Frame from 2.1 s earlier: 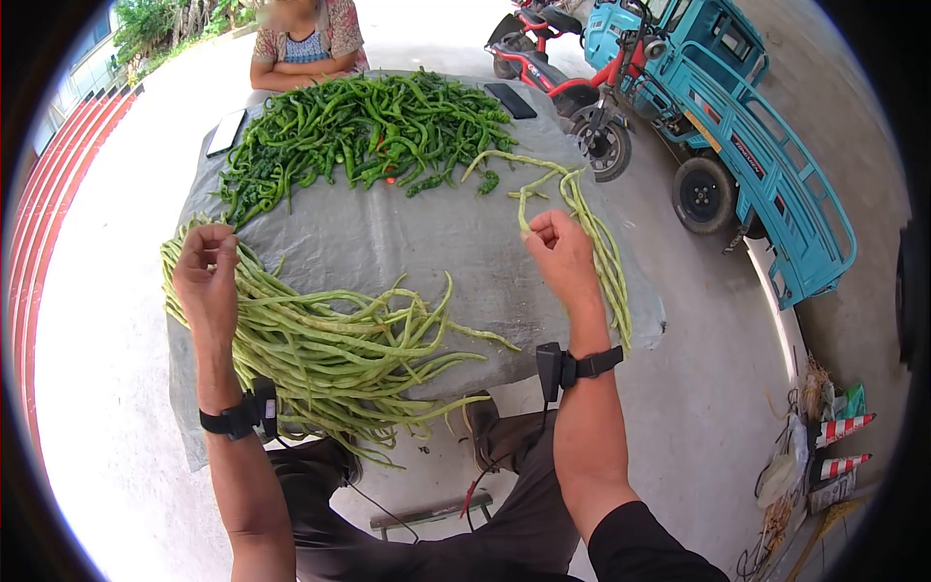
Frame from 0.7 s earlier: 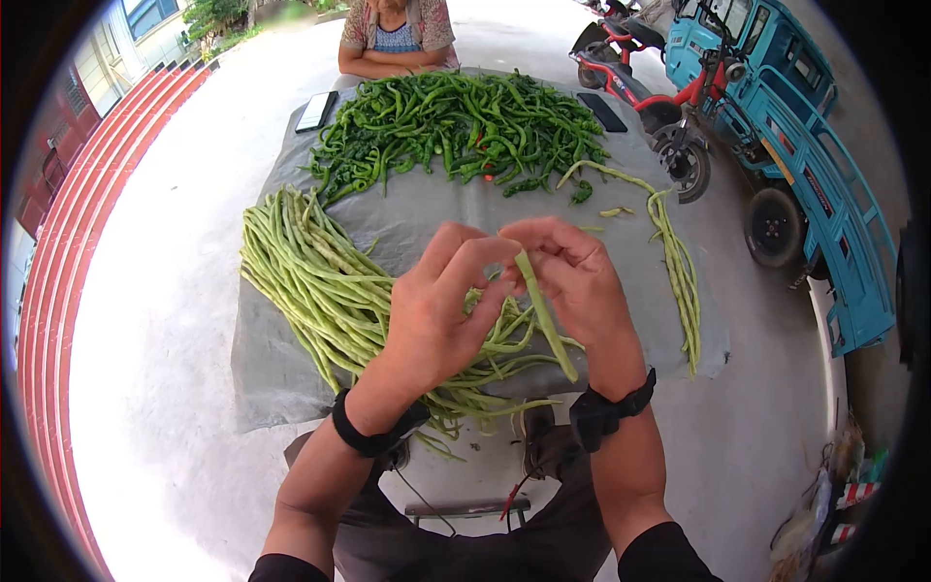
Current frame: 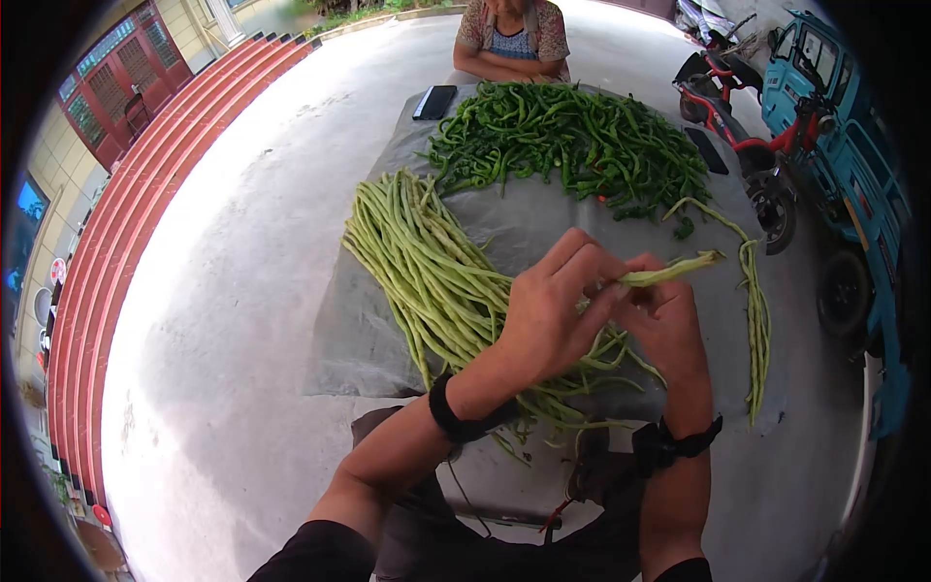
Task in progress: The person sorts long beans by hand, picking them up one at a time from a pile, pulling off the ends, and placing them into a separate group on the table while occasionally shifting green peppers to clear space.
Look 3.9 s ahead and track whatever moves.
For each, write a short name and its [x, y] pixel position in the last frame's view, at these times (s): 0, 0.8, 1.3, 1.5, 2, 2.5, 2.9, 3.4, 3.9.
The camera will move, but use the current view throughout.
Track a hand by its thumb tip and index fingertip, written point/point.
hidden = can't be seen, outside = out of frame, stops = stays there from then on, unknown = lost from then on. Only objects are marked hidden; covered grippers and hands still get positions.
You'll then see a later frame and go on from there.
pale green long bean: [634, 279] [522, 231] [459, 287] [445, 301] [441, 301] [446, 298] [453, 300] hidden hidden
left hand: [613, 291]/[614, 277] [405, 172]/[412, 175] [370, 190]/[364, 192] [371, 190]/[364, 191] [377, 203]/[373, 199] [382, 207]/[376, 201] [381, 206]/[377, 199] [381, 196]/[378, 192] [401, 189]/[398, 186]
right hand: [609, 298]/[615, 281] [621, 304]/[623, 292] [546, 334]/[545, 316] [520, 342]/[520, 325] [509, 334]/[511, 321] [519, 320]/[525, 308] [534, 316]/[543, 307] [711, 288]/[719, 287] [769, 357]/[775, 355]

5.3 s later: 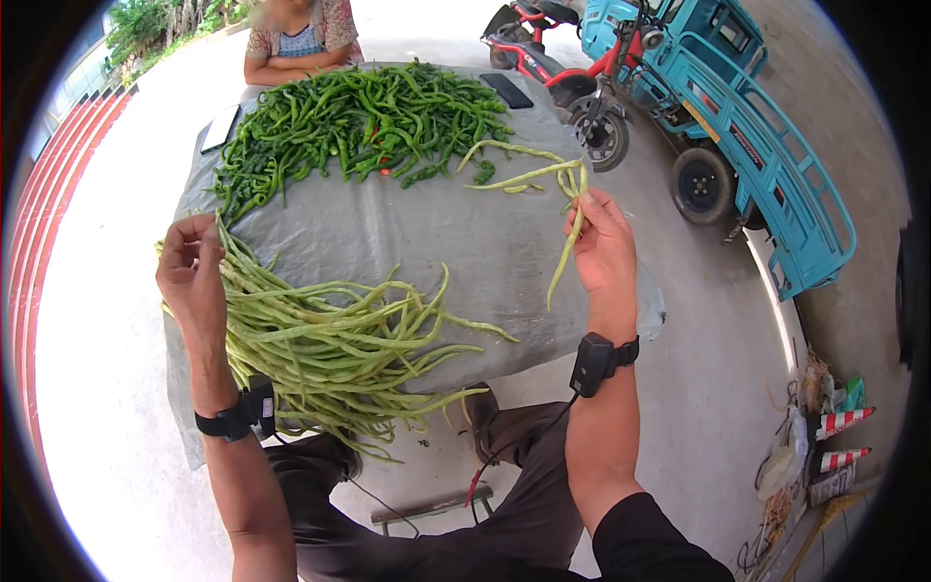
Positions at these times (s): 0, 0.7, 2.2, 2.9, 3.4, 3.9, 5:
slender wavy long bean: [583, 182] [455, 226] [276, 223] [233, 305] [234, 303] [239, 298] [249, 292]
left hand: [213, 228]/[213, 221] [413, 308]/[421, 269] [179, 216]/[201, 200] [163, 243]/[166, 242] [173, 246]/[168, 244] [179, 254]/[173, 248] [187, 261]/[196, 251]
right hand: [585, 197]/[586, 189] [475, 196]/[470, 188] [379, 270]/[370, 255] [288, 314]/[281, 302] [275, 303]/[273, 294] [274, 299]/[272, 288] [288, 300]/[280, 282]

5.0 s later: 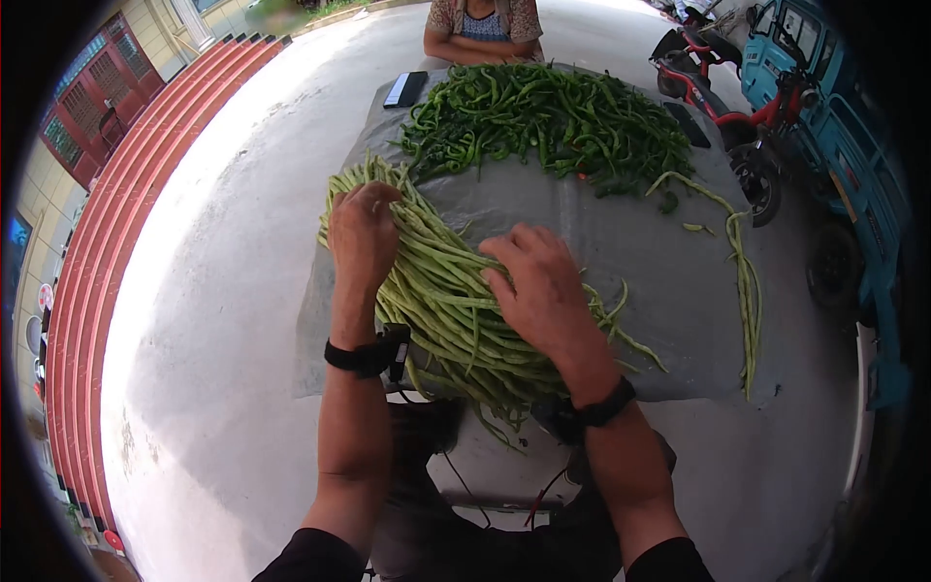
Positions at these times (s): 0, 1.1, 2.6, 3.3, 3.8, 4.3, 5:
thick yellowish long bean: hidden [745, 302] [696, 237] [643, 243] [596, 259] [571, 251] [454, 256]
left hand: [380, 203]/[392, 195] [418, 188]/[419, 179] [562, 249]/[571, 244] [602, 265]/[603, 251] [587, 248]/[582, 254] [495, 187]/[508, 199] [337, 172]/[340, 172]
right hand: [494, 272]/[491, 252] [756, 333]/[759, 329] [700, 250]/[695, 230] [638, 248]/[648, 239] [591, 268]/[604, 256] [591, 274]/[595, 266] [535, 298]/[541, 288]

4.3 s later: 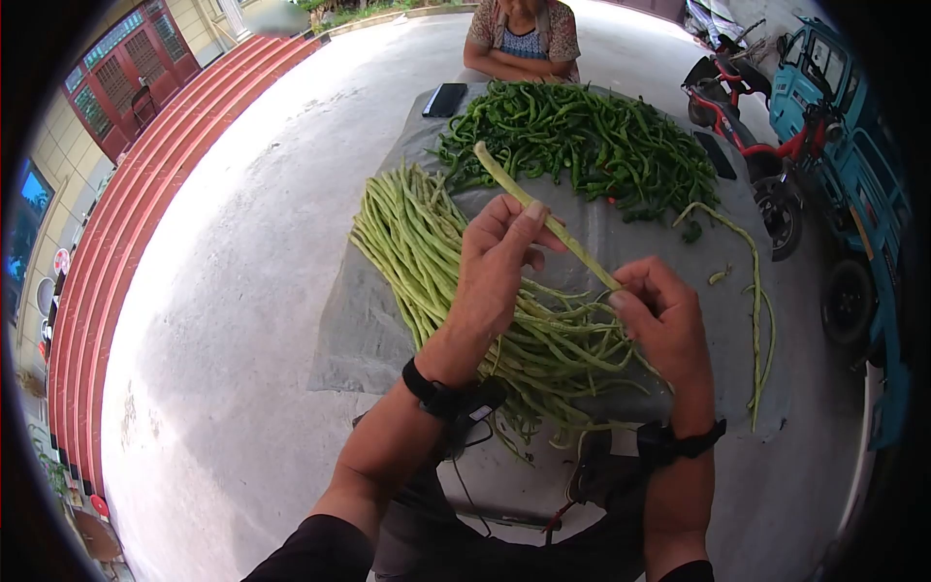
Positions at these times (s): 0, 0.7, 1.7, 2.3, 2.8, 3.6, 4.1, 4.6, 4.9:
thick yellowish long bean: [599, 272] [488, 267] [461, 275] [474, 276] [511, 276] hidden hidden hidden hidden
extra-long lumpy pale bean: [755, 253] [755, 253] [755, 253] [755, 253] [755, 253] [756, 272] [753, 277] [743, 272] [704, 261]
left hand: [534, 205]/[545, 218] [379, 175]/[381, 175] [389, 196]/[386, 186] [391, 196]/[393, 184] [401, 193]/[406, 184] [425, 188]/[431, 181] [439, 188]/[443, 181] [545, 217]/[549, 212] [628, 305]/[637, 276]
right hand: [616, 295]/[620, 287] [562, 314]/[569, 305] [502, 307]/[514, 298] [526, 307]/[539, 295] [599, 289]/[613, 284] [759, 358]/[768, 357] [759, 332]/[762, 336] [759, 281]/[750, 281] [725, 266]/[713, 267]

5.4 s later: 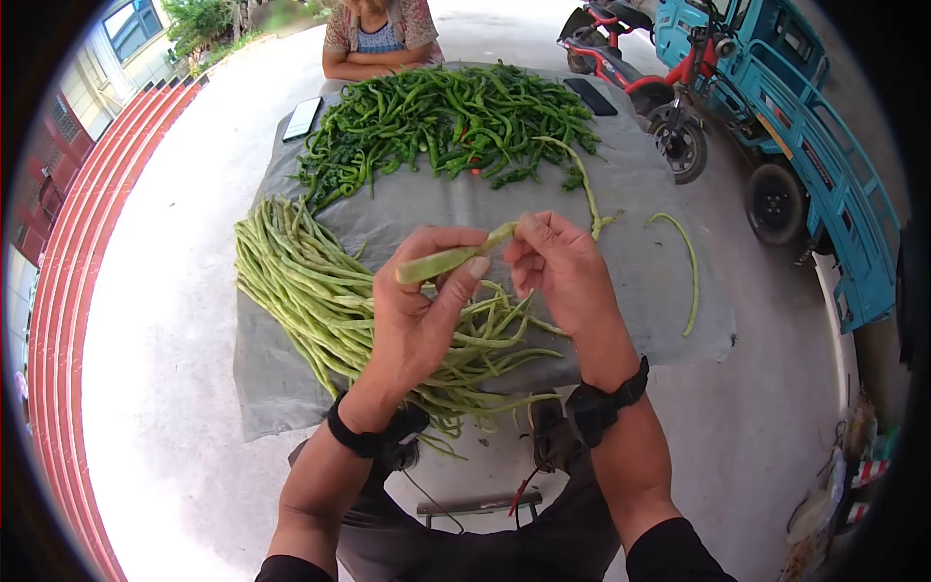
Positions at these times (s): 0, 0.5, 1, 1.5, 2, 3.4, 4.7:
extra-long lumpy pale bean: [531, 226] [492, 264] [496, 251] [501, 227] [495, 196] [366, 345] [371, 326]
left hand: [483, 265]/[482, 240] [409, 221]/[428, 216] [361, 208]/[382, 208] [317, 202]/[340, 200] [291, 202]/[314, 194] [219, 232]/[223, 234] [250, 236]/[245, 243]
right hand: [525, 222]/[520, 233] [483, 268]/[487, 250] [500, 264]/[502, 250] [548, 239]/[551, 227] [609, 210]/[609, 197] [444, 377]/[436, 358] [410, 326]/[410, 314]

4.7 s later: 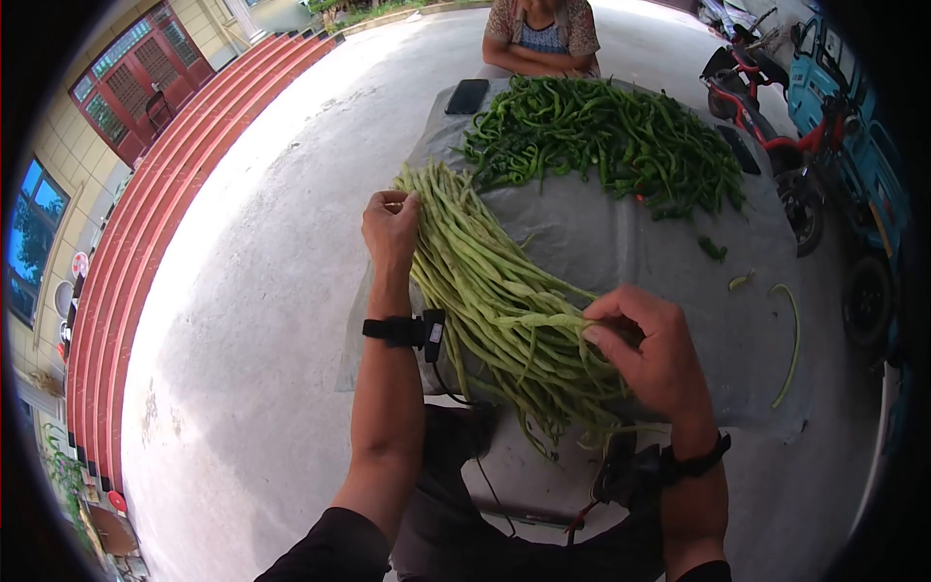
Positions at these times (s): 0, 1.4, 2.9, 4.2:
extra-long lumpy pale bean: [531, 319] [554, 327] [583, 343] [583, 343]
small curled green pepper: [713, 249] [713, 249] [716, 249] [715, 229]
left hand: [413, 195]/[402, 200] [405, 189]/[399, 193] [467, 181]/[465, 184] [471, 180]/[471, 183]
right hand: [596, 332]/[599, 321] [614, 352]/[628, 336] [719, 281]/[725, 278] [752, 295]/[748, 283]

